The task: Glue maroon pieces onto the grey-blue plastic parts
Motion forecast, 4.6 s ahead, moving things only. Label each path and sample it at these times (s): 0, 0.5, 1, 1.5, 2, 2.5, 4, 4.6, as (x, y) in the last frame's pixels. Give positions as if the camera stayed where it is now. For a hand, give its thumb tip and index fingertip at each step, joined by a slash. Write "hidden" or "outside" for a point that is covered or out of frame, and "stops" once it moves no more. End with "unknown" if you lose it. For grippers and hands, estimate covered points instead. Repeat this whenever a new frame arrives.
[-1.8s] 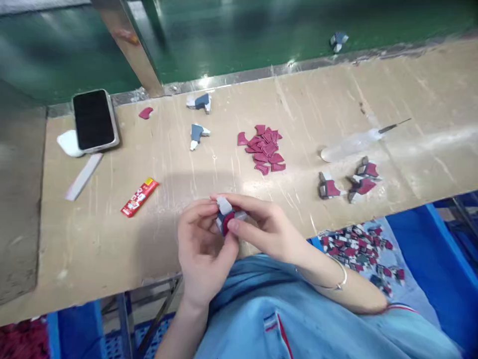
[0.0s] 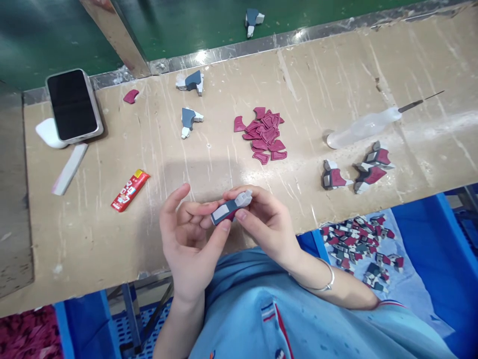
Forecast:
grey-blue plastic part with maroon piece: (231, 207) (235, 208) (231, 217) (227, 214) (232, 212) (231, 210) (284, 177) (314, 161)
left hand: (231, 215)/(191, 185) (234, 215)/(214, 197) (237, 225)/(223, 200) (233, 220)/(218, 191) (243, 219)/(221, 180) (247, 220)/(225, 181) (219, 138)/(204, 137) (267, 73)/(251, 68)
right hand: (231, 211)/(228, 200) (227, 215)/(230, 203) (245, 203)/(203, 191) (234, 231)/(221, 218) (238, 230)/(229, 222) (241, 226)/(230, 220) (287, 185)/(285, 153) (316, 170)/(312, 170)

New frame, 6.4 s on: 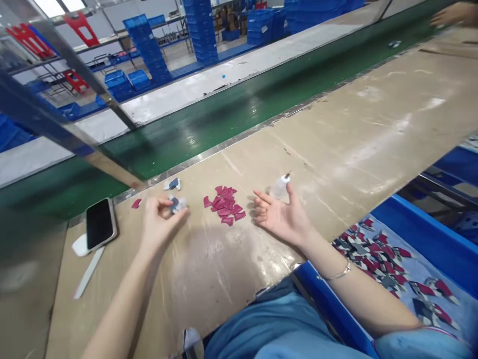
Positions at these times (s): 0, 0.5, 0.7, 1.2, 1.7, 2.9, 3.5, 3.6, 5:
grey-blue plastic part: (177, 205) (191, 279) (203, 276) (206, 273) stops
clear glue bottle with needle tip: (279, 187) (267, 203) (242, 238) (233, 250) (234, 252) (235, 271) (230, 282) (231, 280) (247, 244)
left hand: (184, 207)/(168, 207) (210, 281)/(192, 273) (220, 280)/(199, 278) stops
right hand: (287, 178)/(258, 192) (263, 189)/(261, 202) (238, 233)/(237, 233) (225, 254)/(229, 245) (228, 255)/(230, 245) (231, 285)/(231, 267) (227, 302)/(223, 277) (227, 298)/(225, 275) (255, 233)/(245, 236)

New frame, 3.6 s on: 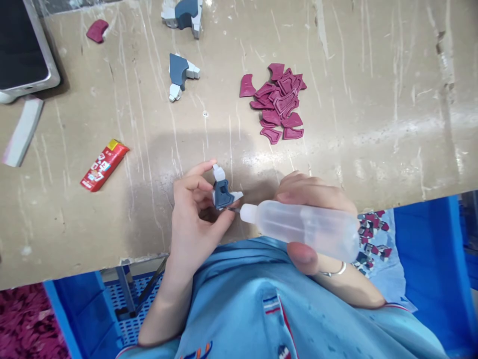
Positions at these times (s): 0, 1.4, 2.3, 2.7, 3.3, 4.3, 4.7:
grey-blue plastic part: (223, 191) (224, 193) (217, 189) (225, 191) (221, 188) (217, 190) (237, 198)
clear glue bottle with needle tip: (303, 226) (342, 174) (420, 124) stops
maroon plastic piece: (292, 134) (292, 134) (287, 147) (301, 160) (223, 190) (214, 194) (231, 207)
left hand: (238, 204)/(210, 191) (237, 203)/(211, 193) (231, 194)/(203, 160) (233, 199)/(212, 162) (228, 202)/(215, 161) (220, 200)/(201, 165) (231, 211)/(225, 187)
right hand: (285, 249)/(274, 210) (388, 157)/(318, 161) (286, 151)/(287, 142) (291, 166)/(291, 174) (233, 207)/(218, 210) (227, 209)/(251, 207) (236, 210)/(260, 168)

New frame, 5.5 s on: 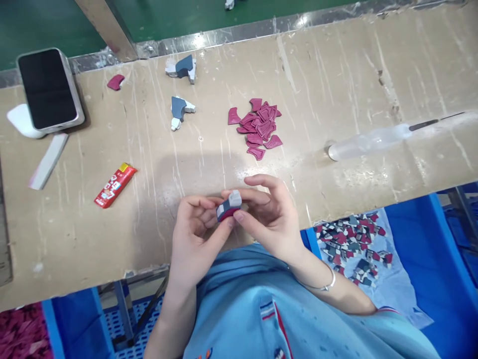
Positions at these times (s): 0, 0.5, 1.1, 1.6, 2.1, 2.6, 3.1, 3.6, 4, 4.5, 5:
grey-blue plastic part: (229, 205) (226, 207) (223, 211) (218, 214) (216, 214) (216, 212) (215, 212) (214, 210) (214, 210) (208, 211) (220, 198)
maroon plastic piece: (229, 213) (226, 217) (224, 217) (219, 219) (216, 221) (217, 217) (217, 217) (216, 215) (214, 214) (208, 218) (220, 208)
left hand: (234, 217)/(212, 212) (242, 217)/(210, 220) (241, 220)/(213, 215) (237, 222)/(208, 219) (234, 221)/(207, 219) (233, 218)/(208, 215) (234, 219)/(210, 215) (237, 218)/(209, 210) (234, 216)/(208, 210) (222, 210)/(195, 203) (225, 201)/(197, 194)
right hand: (233, 212)/(245, 185) (232, 215)/(240, 183) (238, 212)/(220, 216) (231, 220)/(213, 223) (226, 221)/(209, 222) (228, 217)/(211, 221) (229, 213)/(212, 217) (231, 212)/(213, 217) (231, 213)/(212, 217) (223, 214)/(207, 200) (217, 210)/(213, 192)

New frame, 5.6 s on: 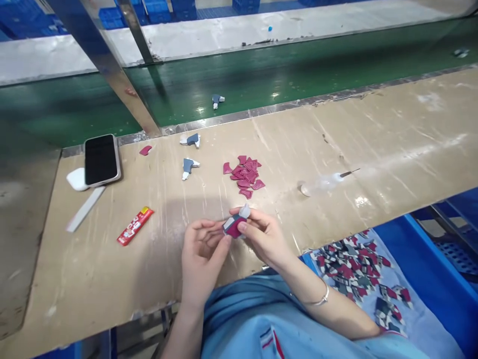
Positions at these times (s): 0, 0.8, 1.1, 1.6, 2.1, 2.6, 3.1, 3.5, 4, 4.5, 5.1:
grey-blue plastic part: (236, 222) (311, 217) (315, 214) (321, 210) (328, 206) stops
grey-blue plastic part: (189, 167) (189, 167) (187, 162) (196, 192) (197, 188) (220, 231) stops
clear glue bottle with needle tip: (320, 183) (320, 183) (320, 183) (320, 183) (291, 196) (265, 214) (262, 222) (263, 230) (263, 236) (273, 235) (269, 228)
maroon plastic piece: (235, 229) (309, 222) (313, 218) (321, 212) (330, 206) stops
left hand: (229, 232)/(212, 226) (205, 185)/(200, 179) (202, 167)/(188, 164) (199, 205)/(181, 197) (205, 195)/(195, 178) (229, 238)/(213, 212) stops
right hand: (234, 226)/(225, 216) (307, 215)/(302, 195) unknown

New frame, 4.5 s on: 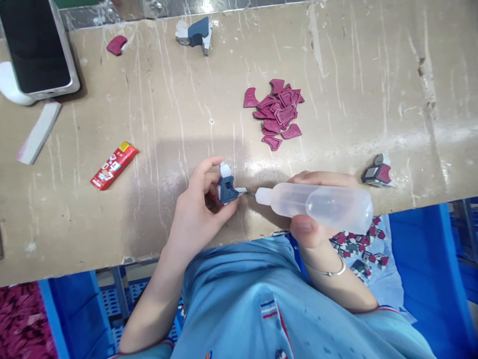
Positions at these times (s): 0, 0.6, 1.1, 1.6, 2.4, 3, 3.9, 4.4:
grey-blue plastic part: (228, 186) (229, 187) (228, 189) (229, 191) (237, 189) (231, 184) (230, 187) (229, 190)
clear glue bottle with needle tip: (317, 203) (309, 192) (349, 141) (388, 117) stops
maroon plastic piece: (291, 132) (291, 132) (291, 132) (293, 127) (257, 183) (235, 187) (234, 189) (225, 194)
left hand: (236, 198)/(223, 162) (237, 199)/(224, 162) (235, 198)/(222, 164) (233, 197)/(221, 167) (242, 193)/(227, 163) (237, 200)/(227, 164) (236, 203)/(224, 165) (248, 195)/(216, 167)
right hand: (291, 220)/(286, 186) (285, 205)/(283, 172) (365, 127)/(329, 140) (303, 142)/(288, 141) (269, 190)/(252, 181) (243, 203)/(227, 204) (235, 201)/(225, 205) (245, 206)/(260, 194)

